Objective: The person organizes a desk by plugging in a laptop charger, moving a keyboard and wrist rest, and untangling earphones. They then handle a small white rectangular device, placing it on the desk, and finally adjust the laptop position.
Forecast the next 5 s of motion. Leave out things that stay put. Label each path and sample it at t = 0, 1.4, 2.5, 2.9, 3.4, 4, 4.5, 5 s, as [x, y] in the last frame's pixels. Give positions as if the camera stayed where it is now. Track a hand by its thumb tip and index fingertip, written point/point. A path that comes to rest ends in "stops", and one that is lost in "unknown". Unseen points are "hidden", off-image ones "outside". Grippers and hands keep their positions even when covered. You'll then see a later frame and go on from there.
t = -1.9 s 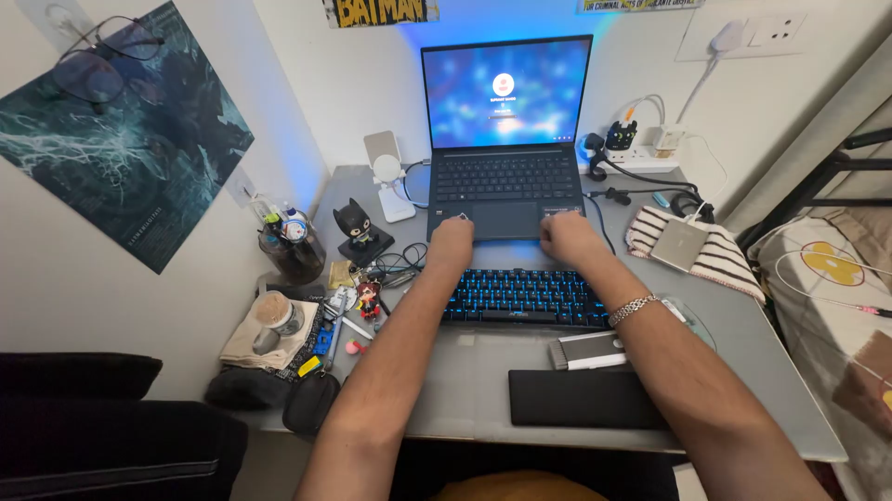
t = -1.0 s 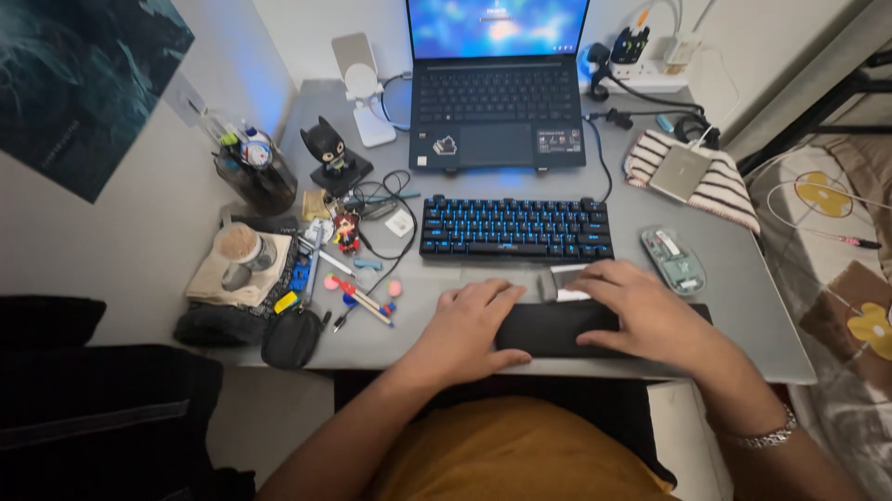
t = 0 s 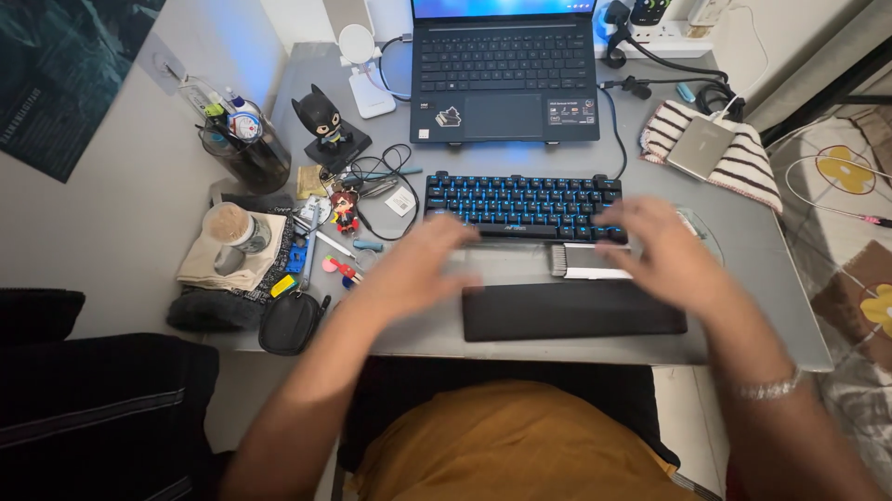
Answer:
dark open laptop: [505, 58] [504, 61] [505, 29] [507, 32] [507, 34] [508, 36] [504, 29] [504, 29]
left hand: [478, 281]/[478, 237] [456, 140]/[417, 107] [461, 145]/[416, 91] [461, 146]/[413, 98] [460, 145]/[412, 99] [462, 146]/[413, 98] [485, 138]/[463, 95] [536, 153]/[530, 125]
right hand: [602, 252]/[596, 221] [563, 135]/[598, 76] [550, 142]/[555, 136] [553, 149]/[554, 142] [555, 147]/[552, 141] [556, 146]/[555, 140] [596, 133]/[592, 125] [636, 91]/[631, 86]

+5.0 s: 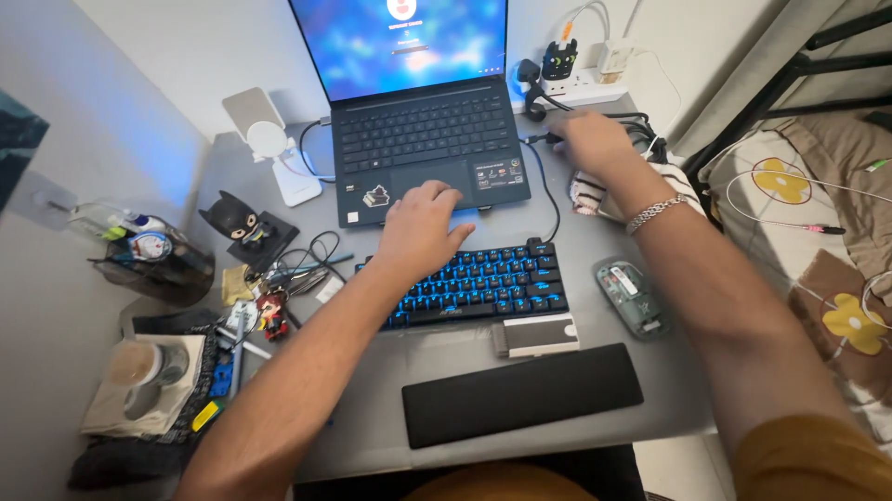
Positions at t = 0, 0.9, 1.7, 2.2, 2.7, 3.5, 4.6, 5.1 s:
black laptop cable with plug: [552, 138] [557, 116] [540, 116] [532, 113] [528, 116] [526, 112] stops
left hand: [466, 229]/[457, 200] [536, 121]/[549, 113] [527, 120]/[533, 105] [525, 132]/[518, 108] [524, 139]/[518, 105] [527, 138]/[516, 102] [365, 118]/[320, 119] [357, 122]/[341, 134]
right hand: [561, 145]/[557, 140] [552, 127]/[548, 112] [534, 126]/[530, 116] [533, 117]/[534, 114] [531, 119]/[531, 118] [529, 116]/[528, 115] stops

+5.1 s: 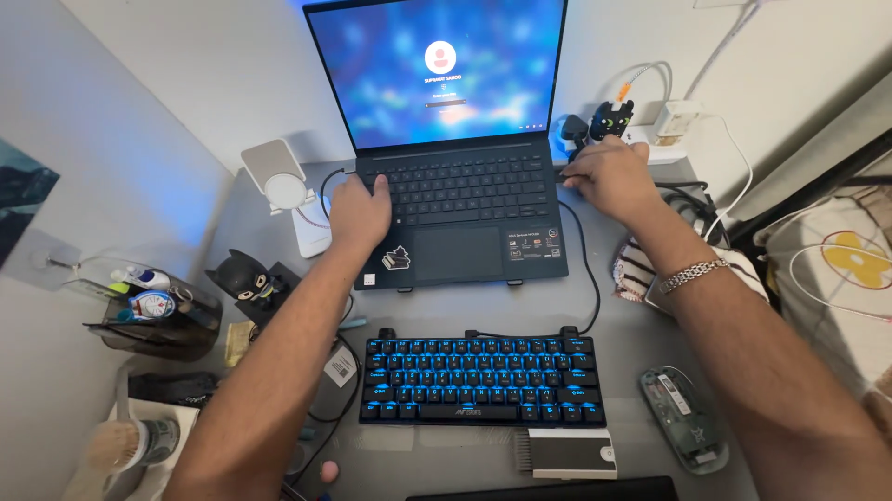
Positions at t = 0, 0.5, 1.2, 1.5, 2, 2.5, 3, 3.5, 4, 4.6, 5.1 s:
dark open laptop: [453, 149] [447, 151] [444, 151] [450, 186] stops
flat silver power bank: [669, 290] [669, 290] [669, 290] [669, 290] [669, 290] [686, 280] [687, 287] [711, 236] [658, 219] [669, 226] [669, 226]
left hand: [380, 178]/[362, 186] [382, 185]/[358, 191] [382, 193]/[344, 187] [390, 200]/[343, 184] [475, 344]/[463, 292] [483, 401]/[476, 352] [475, 390]/[468, 349] [480, 388]/[474, 350] [479, 387]/[473, 350] [442, 438]/[404, 349] [416, 433]/[368, 338]
right hand: [568, 181]/[566, 176] [575, 195]/[569, 176] [574, 196]/[564, 171] [575, 195]/[567, 169] [664, 215]/[665, 186] [651, 321]/[660, 271] [653, 328]/[670, 266] [673, 252]/[722, 210] [629, 223]/[684, 204] [597, 438]/[579, 349] [568, 435]/[562, 329]

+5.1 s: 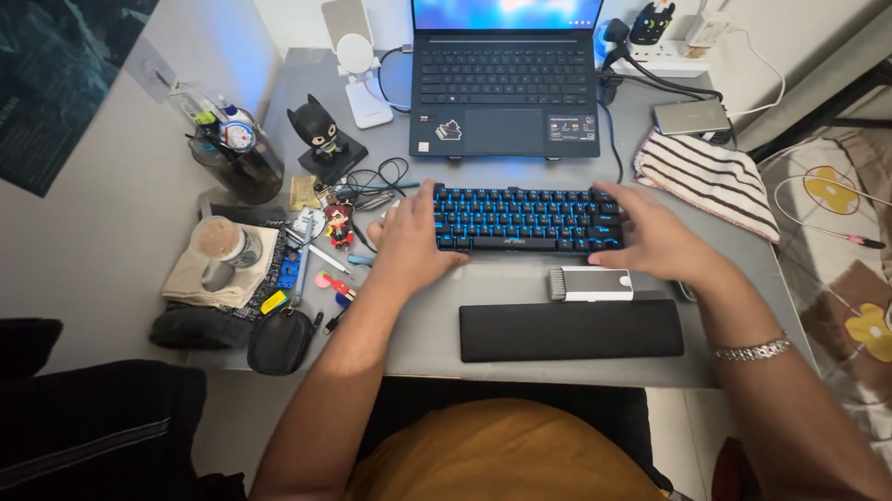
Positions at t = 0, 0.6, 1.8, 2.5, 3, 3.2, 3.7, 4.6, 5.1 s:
black backlit keyboard: [527, 220] [520, 200] stops
black wrist rest: [570, 330] [570, 330] [570, 330] [570, 330] [570, 330] [570, 330] [570, 330] [560, 335] [529, 275]
white and grey rectangular cleaning brush: [591, 284] [591, 284] [586, 265] [493, 271] [495, 268] [497, 267] [458, 275] [359, 266] [359, 266]
black wired earphones: [376, 182] [376, 182] [376, 182] [366, 190] [363, 158] [365, 170] [363, 171] [367, 185] [367, 185]
pens with pink pompoms: [336, 287] [336, 287] [325, 292] [303, 301] stops
small white tag: [394, 213] [394, 213] [394, 213] [394, 213] [394, 213] [406, 195] [364, 193] stops
left hand: [464, 259]/[430, 177] [459, 238]/[428, 163] [444, 326]/[422, 277] [411, 253]/[402, 224] [375, 203]/[370, 197] [408, 209]/[408, 205] [395, 232]/[396, 206] [485, 260]/[490, 180] [495, 251]/[500, 174]
right hand: [592, 264]/[595, 181] [586, 240]/[589, 164] [593, 291]/[580, 246] [494, 297]/[481, 253] [494, 291]/[484, 251] [499, 288]/[489, 249] [462, 297]/[455, 257] [578, 371]/[559, 303] [537, 306]/[534, 255]

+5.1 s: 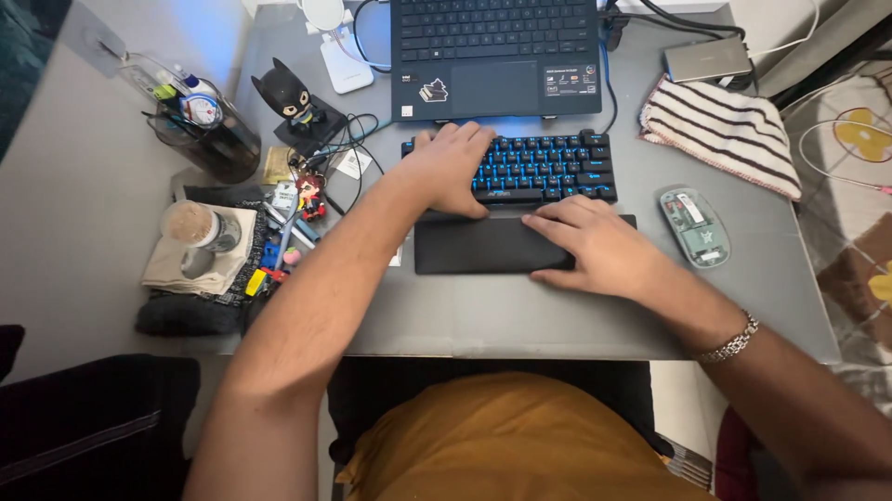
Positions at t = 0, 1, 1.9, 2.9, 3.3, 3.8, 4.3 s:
black wrist rest: [524, 244] [511, 237] [486, 240] stops
white and grey rectangular cleaning brush: [394, 255] [394, 255] [394, 255] [353, 253] [353, 259] [333, 237] [348, 237]
transparent computer mouse: [693, 227] [693, 227] [694, 218] [647, 202] [630, 202] stops
pens with pink pompoms: [279, 273] [279, 273] [279, 273] [281, 279] [279, 283] [254, 284] [254, 284]
left hand: [488, 219]/[491, 135] [433, 272]/[400, 210] [446, 269]/[405, 203] [379, 283]/[343, 242] [362, 286]/[341, 257] [206, 239]/[139, 217] [226, 225]/[166, 195]
right hand: [533, 276]/[528, 223] [587, 270]/[618, 211] [672, 240]/[715, 191] [623, 190]/[627, 164] [397, 290]/[373, 251] [339, 245]/[316, 207] [275, 110]/[261, 84]

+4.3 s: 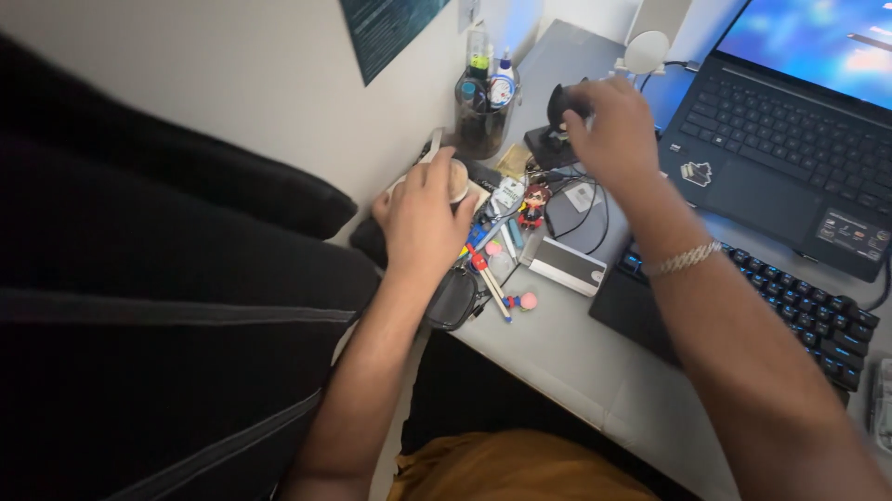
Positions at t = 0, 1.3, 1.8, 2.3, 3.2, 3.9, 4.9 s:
Batman bobblehead figure: [564, 122] [620, 85] [567, 51] [556, 93] stops
black wired earphones: [574, 202] [574, 202] [581, 170] [599, 189] [604, 173] [642, 153] [808, 253]
left hand: [474, 200]/[450, 151] [616, 186]/[600, 153] [601, 195]/[576, 174] [579, 190]/[589, 182] [600, 168]/[590, 163] [579, 228]/[571, 182] [783, 135]/[836, 143]
right hand: [563, 124]/[566, 97] [613, 93]/[656, 43] [557, 58]/[585, 8] [551, 99]/[563, 42] [591, 214]/[596, 216] [700, 125]/[674, 152] [862, 256]/[825, 242]

